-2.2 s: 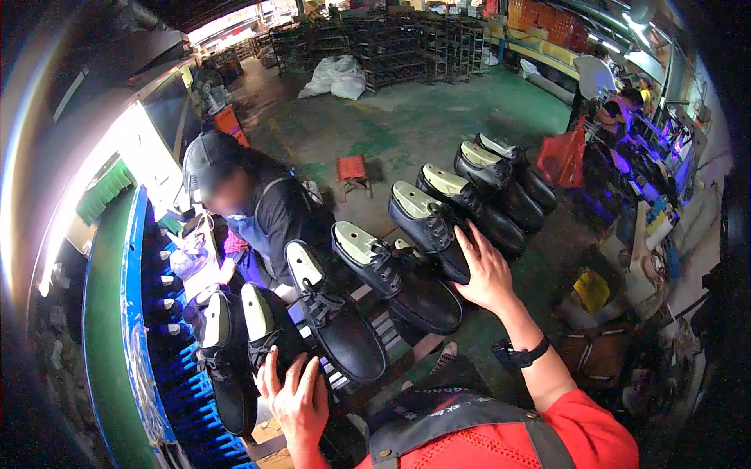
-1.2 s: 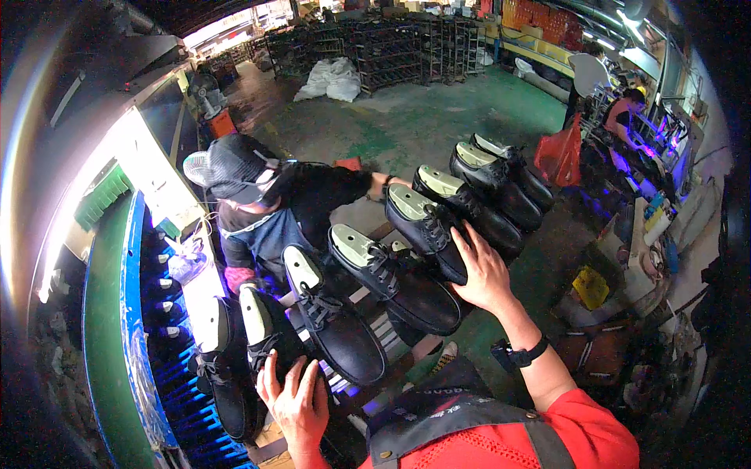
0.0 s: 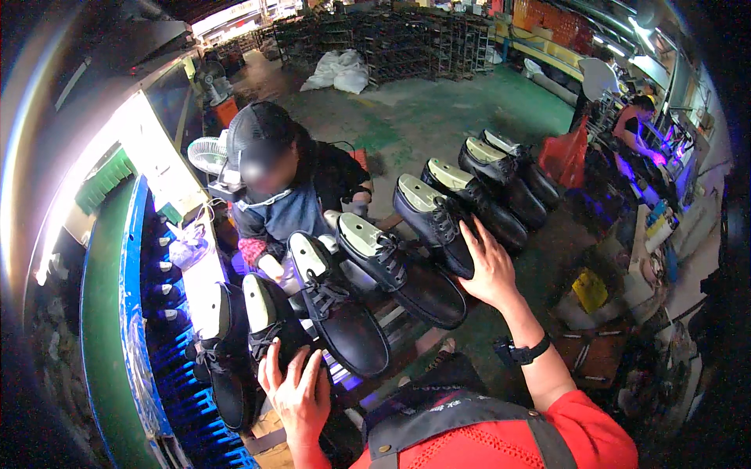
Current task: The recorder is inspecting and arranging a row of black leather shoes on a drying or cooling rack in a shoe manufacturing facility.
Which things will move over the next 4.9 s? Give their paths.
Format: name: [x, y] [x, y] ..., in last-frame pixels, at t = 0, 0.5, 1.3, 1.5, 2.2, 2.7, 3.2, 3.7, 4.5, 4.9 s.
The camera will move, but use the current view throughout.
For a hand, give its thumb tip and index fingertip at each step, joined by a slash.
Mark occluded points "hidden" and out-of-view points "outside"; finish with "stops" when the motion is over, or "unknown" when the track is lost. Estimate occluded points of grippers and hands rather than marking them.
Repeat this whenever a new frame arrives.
right hand: [456, 276]/[462, 218] [458, 275]/[462, 218] [458, 276]/[464, 219] [457, 276]/[463, 219] [459, 277]/[464, 219] [460, 277]/[465, 219] [463, 273]/[467, 219] [470, 271]/[470, 216] stops

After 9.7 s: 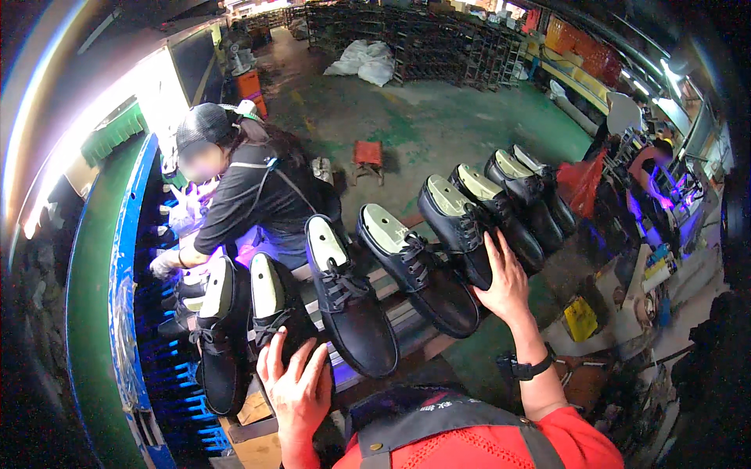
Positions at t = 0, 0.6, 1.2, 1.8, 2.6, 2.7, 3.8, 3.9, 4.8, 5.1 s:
right hand: [474, 287]/[488, 231] [472, 285]/[485, 231] [467, 286]/[483, 232] [457, 286]/[474, 230] [458, 288]/[474, 232] [460, 286]/[476, 232] [475, 282]/[487, 230] stops

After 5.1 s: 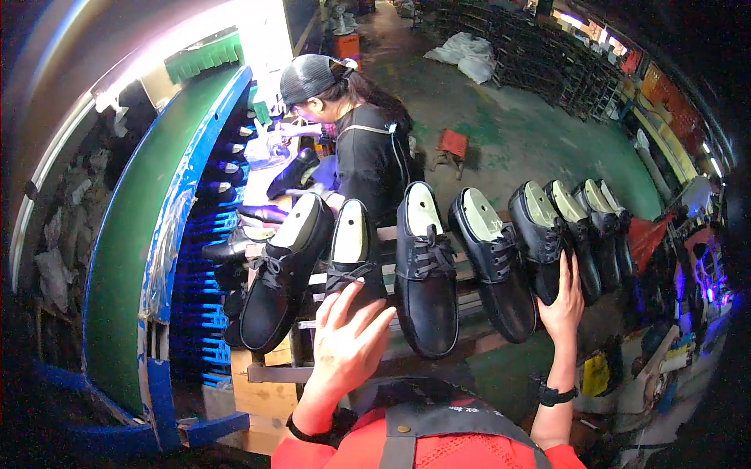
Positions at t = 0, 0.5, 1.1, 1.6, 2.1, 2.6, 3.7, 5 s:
right hand: [538, 297]/[564, 249] [538, 296]/[565, 249] [538, 298]/[564, 250] [534, 299]/[563, 251] [529, 300]/[558, 251] [512, 293]/[547, 246] stops

